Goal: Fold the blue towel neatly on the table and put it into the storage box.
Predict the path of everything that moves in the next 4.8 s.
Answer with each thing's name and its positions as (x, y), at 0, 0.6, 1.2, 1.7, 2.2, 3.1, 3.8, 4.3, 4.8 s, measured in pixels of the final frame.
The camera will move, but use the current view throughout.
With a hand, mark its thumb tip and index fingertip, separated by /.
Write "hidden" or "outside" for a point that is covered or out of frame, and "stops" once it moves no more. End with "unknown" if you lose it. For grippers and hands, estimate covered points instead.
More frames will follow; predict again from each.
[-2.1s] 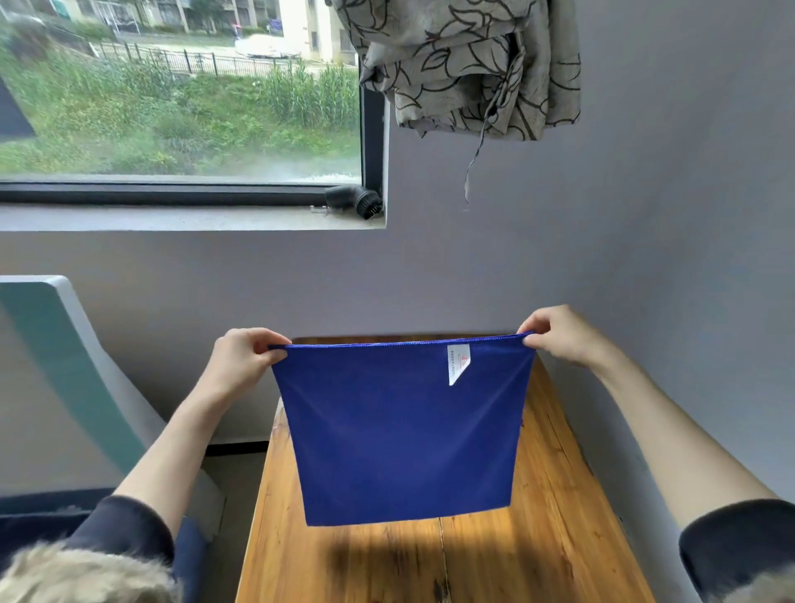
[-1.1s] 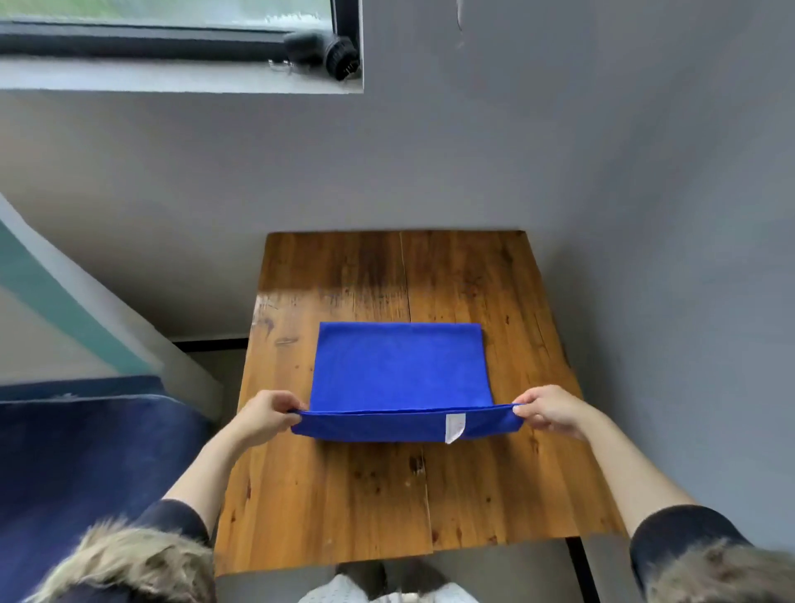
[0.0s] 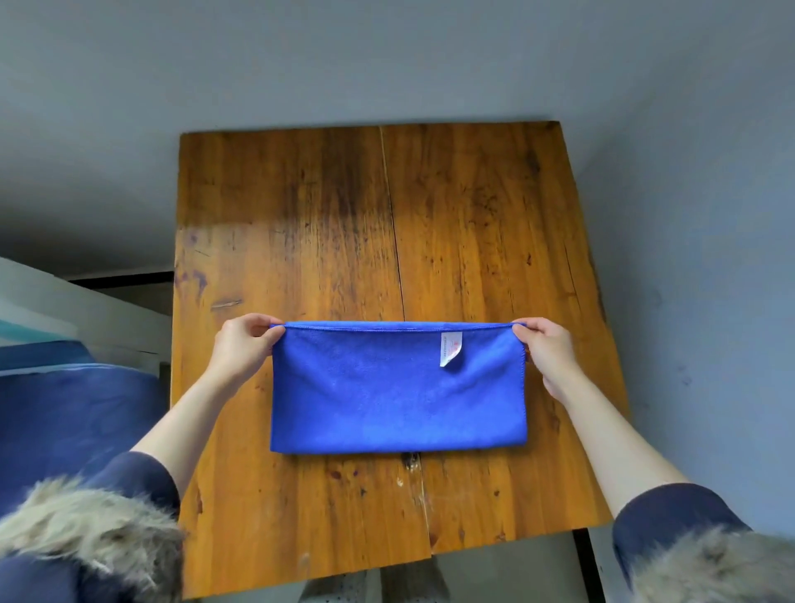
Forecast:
blue towel: (399, 388) (400, 378) (399, 376) (399, 376) (399, 376) (384, 372) (446, 377) stops
left hand: (278, 326)/(283, 326) (290, 312)/(290, 313) (379, 370)/(374, 332) (357, 384)/(355, 345) (273, 383)/(272, 370) (276, 365)/(277, 363) (442, 356)/(440, 341) (490, 377)/(490, 363) (434, 363)/(439, 352)
right hand: (517, 327)/(510, 323) (511, 315)/(505, 313) (432, 359)/(443, 326) (459, 367)/(476, 332) (429, 396)/(440, 360) (354, 404)/(361, 363) (508, 416)/(495, 403) (521, 415)/(503, 410) (498, 374)/(497, 383)

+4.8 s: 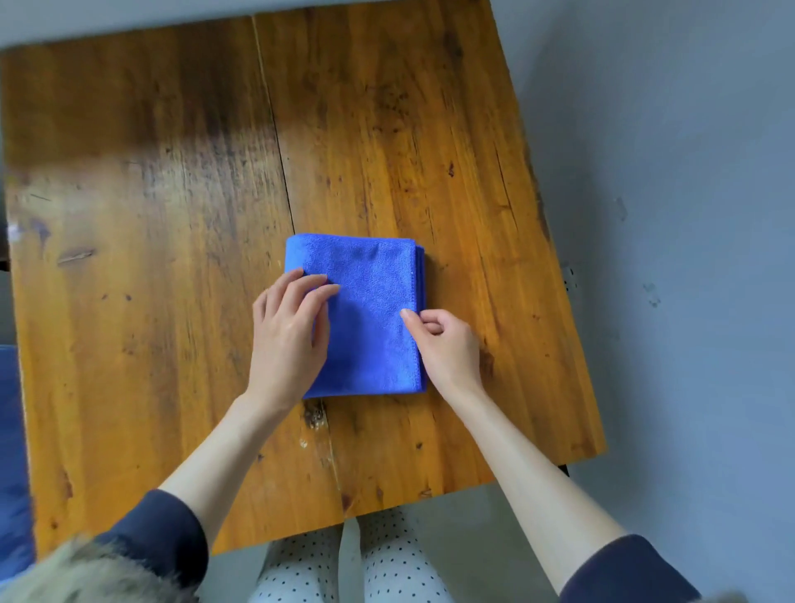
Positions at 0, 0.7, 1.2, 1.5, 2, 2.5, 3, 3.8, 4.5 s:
blue towel: (358, 316) (362, 317) (362, 317) (362, 317) (362, 317) (362, 320) (337, 369) outside outside
left hand: (320, 300)/(331, 288) (346, 303)/(349, 267) (359, 306)/(353, 261) (351, 347)/(353, 302) (304, 330)/(301, 290) (309, 321)/(296, 297) (275, 392)/(269, 363) outside outside
right hand: (406, 308)/(411, 320) (378, 304)/(388, 264) (384, 295)/(393, 257) (379, 332)/(387, 288) (413, 318)/(431, 297) (405, 315)/(409, 327) (377, 341)/(378, 330) outside outside

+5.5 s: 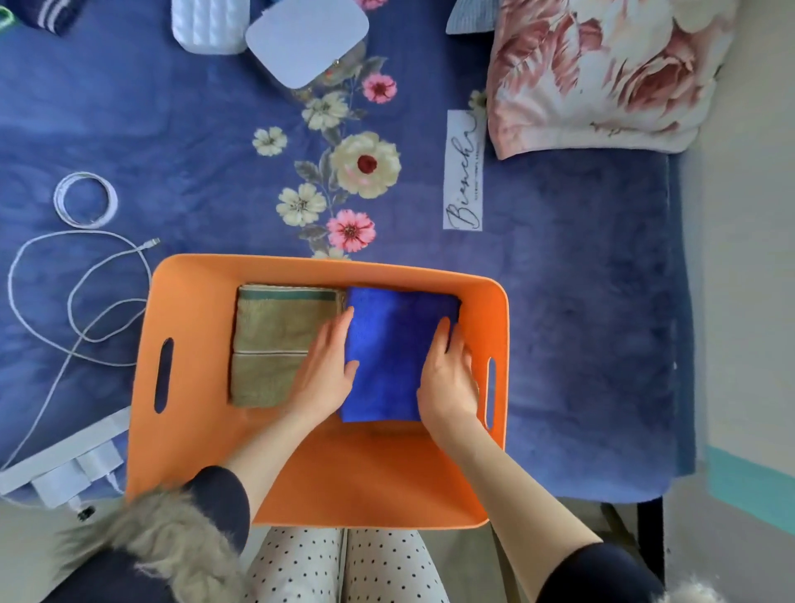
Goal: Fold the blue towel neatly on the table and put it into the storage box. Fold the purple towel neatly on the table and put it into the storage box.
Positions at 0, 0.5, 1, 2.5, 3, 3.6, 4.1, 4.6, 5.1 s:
left hand: (359, 364)/(350, 308) (377, 396)/(389, 312) (374, 383)/(384, 308) unknown
right hand: (432, 376)/(448, 323) (420, 384)/(421, 312) (405, 384)/(419, 312) unknown

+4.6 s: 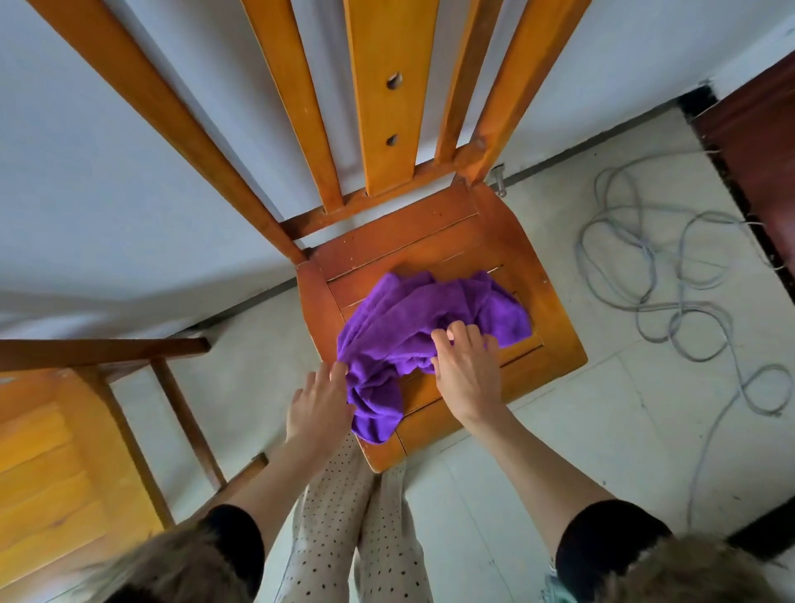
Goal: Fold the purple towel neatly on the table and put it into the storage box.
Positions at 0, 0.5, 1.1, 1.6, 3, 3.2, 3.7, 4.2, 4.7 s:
purple towel: (416, 333) (414, 323) (357, 310) hidden hidden hidden hidden hidden outside
left hand: (349, 391)/(342, 358) (355, 334)/(367, 334) unknown
right hand: (443, 372)/(444, 350) (388, 350)/(403, 325) unknown

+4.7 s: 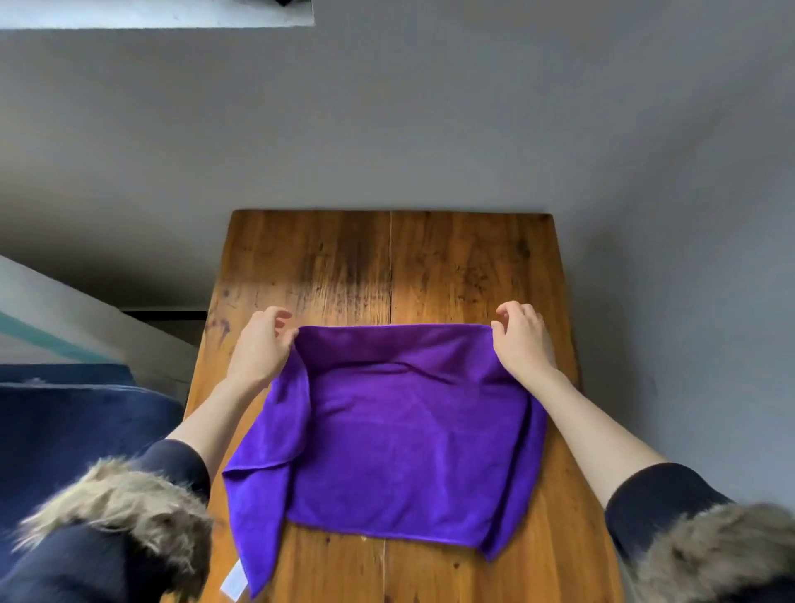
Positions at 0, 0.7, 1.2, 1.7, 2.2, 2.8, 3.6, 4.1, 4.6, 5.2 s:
purple towel: (395, 435) (391, 424) (348, 416) (343, 411) (350, 415) (350, 415) (368, 425) (363, 423) (358, 417) (344, 414)
left hand: (293, 330)/(289, 321) (252, 419)/(257, 414) (179, 338)/(179, 329) (189, 462)/(168, 492) (248, 505)/(248, 431) (378, 502)/(386, 443) (461, 506)/(466, 472) (529, 494)/(529, 491) (466, 469)/(475, 478) (380, 454)/(387, 464)
right hand: (498, 318)/(500, 311) (340, 437)/(351, 396) (310, 443)/(328, 394) (279, 477)/(302, 415) (309, 507)/(342, 438) (505, 501)/(515, 493) (595, 520)/(608, 511) (562, 481)/(552, 478) (540, 431)/(533, 434) (515, 390)/(518, 376)

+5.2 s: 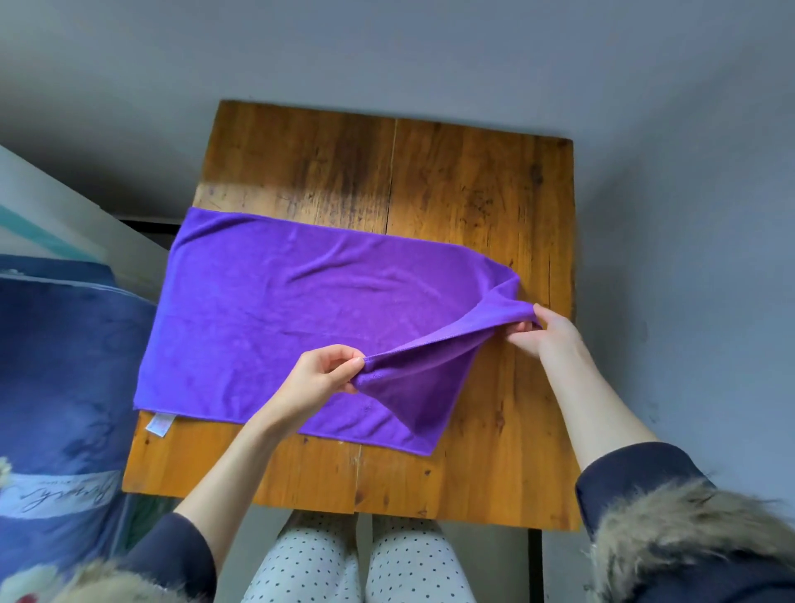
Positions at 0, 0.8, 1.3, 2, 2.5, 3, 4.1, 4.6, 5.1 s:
purple towel: (329, 326) (281, 313) (295, 316) (341, 355) (360, 388) (369, 391) (370, 392) (357, 386) (373, 253)
left hand: (362, 359)/(368, 369) (112, 313)/(119, 309) (176, 359)/(177, 363) (256, 314)/(250, 320) (293, 293)/(281, 307) (277, 277)/(285, 282) (253, 304)/(248, 305) (231, 286)/(222, 289) (152, 149)/(137, 156)
right hand: (507, 312)/(512, 301) (261, 152)/(261, 180) (297, 275)/(309, 252) (398, 366)/(410, 357) (458, 355)/(461, 367) (439, 285)/(445, 281) (409, 268)/(410, 270) (448, 264)/(448, 269) (574, 201)/(579, 200)

